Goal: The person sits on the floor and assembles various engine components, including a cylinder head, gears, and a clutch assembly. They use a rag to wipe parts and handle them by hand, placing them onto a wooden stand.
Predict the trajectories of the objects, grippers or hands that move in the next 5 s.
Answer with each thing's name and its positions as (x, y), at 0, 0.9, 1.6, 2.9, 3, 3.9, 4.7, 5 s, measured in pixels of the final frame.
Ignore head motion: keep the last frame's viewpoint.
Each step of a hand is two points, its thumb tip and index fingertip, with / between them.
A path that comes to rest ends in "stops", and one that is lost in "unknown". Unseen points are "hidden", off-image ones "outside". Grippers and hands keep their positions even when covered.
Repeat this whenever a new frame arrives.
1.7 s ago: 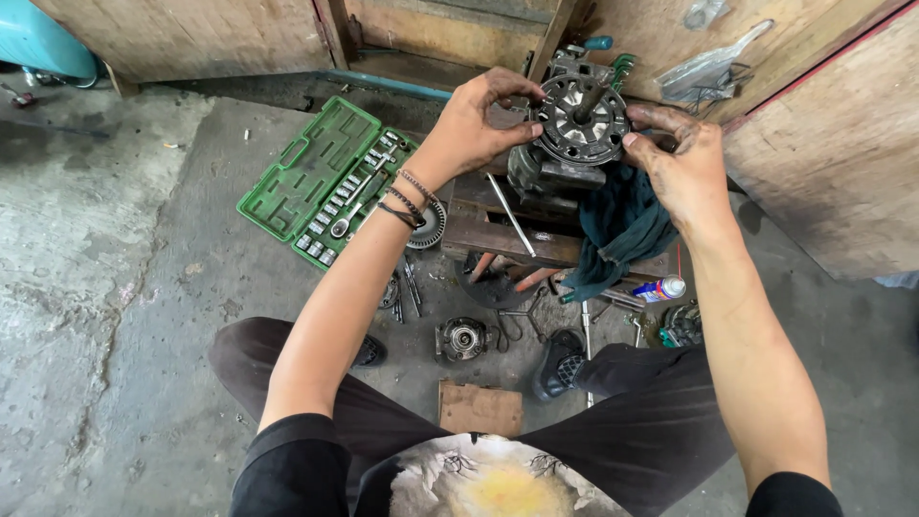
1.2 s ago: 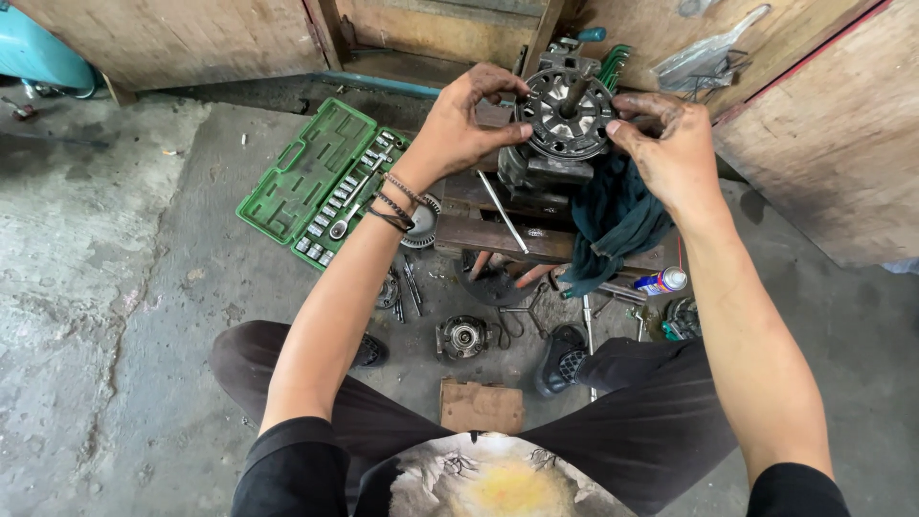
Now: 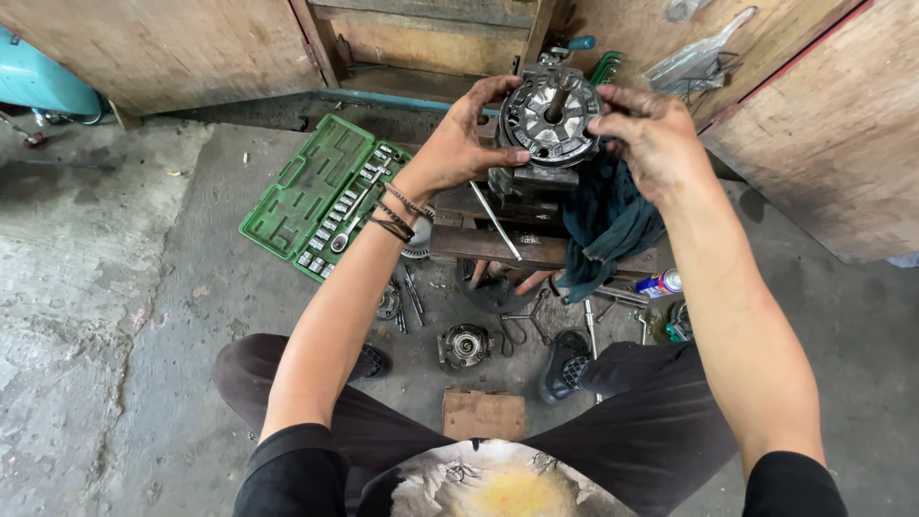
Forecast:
round metal valve plate: (551, 118) (561, 112) (574, 83) (596, 243) (600, 250) (632, 294) (602, 269) (603, 270)
left hand: (528, 161)/(523, 81) (533, 155)/(525, 77) (529, 82)/(531, 75) (567, 296)/(553, 279) (567, 308)/(558, 291) (637, 359)/(629, 343) (586, 307)/(565, 315) (584, 306)/(563, 316)
right hand: (595, 124)/(598, 93) (609, 109)/(606, 78) (617, 96)/(624, 54) (616, 259)/(642, 220) (616, 262)/(639, 225) (653, 261)/(623, 233) (620, 273)/(645, 235) (622, 279)/(652, 239)

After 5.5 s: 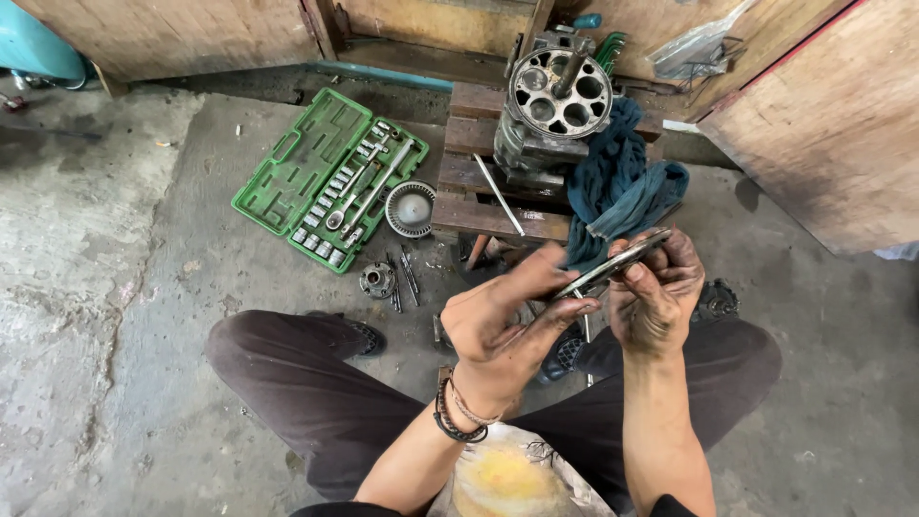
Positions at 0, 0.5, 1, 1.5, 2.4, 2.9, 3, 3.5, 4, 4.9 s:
round metal valve plate: (613, 264) (601, 255) (596, 109) (586, 11) (553, 64) (550, 68) (549, 68) (549, 81) (554, 86) (553, 90)
left hand: (574, 297)/(562, 271) (561, 275)/(546, 261) (555, 110)/(546, 87) outside (515, 53)/(510, 53) (514, 57)/(501, 66) (513, 56)/(498, 66) (508, 78)/(504, 72) (506, 92)/(516, 67) (508, 81)/(506, 72)
right hand: (630, 267)/(657, 245) (628, 267)/(658, 242) (643, 126)/(670, 78) (635, 15)/outside (592, 66)/(598, 40) (587, 74)/(590, 52) (587, 75)/(590, 54) (589, 84)/(590, 58) (595, 94)/(595, 63) (608, 86)/(604, 71)

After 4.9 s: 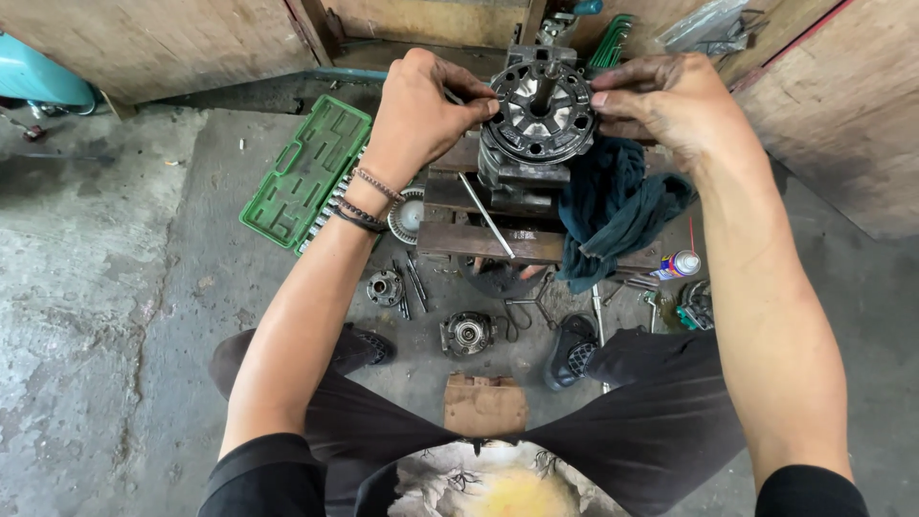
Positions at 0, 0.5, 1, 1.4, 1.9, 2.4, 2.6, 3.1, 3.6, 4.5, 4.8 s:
left hand: (489, 106)/(486, 96) (492, 107)/(490, 90) (488, 101)/(487, 87) (486, 97)/(484, 80) (485, 97)/(481, 85) (493, 100)/(485, 91) (491, 101)/(484, 91) (488, 102)/(486, 91) (493, 102)/(490, 93) (485, 102)/(482, 95) (473, 116)/(476, 101)
right hand: (601, 101)/(597, 83) (593, 99)/(594, 75) (590, 96)/(593, 77) (591, 92)/(586, 87) (605, 93)/(599, 96) (604, 95)/(596, 86) (594, 102)/(594, 83) (594, 91)/(592, 85) (588, 96)/(592, 96) (577, 92)/(589, 96) (591, 105)/(598, 101)

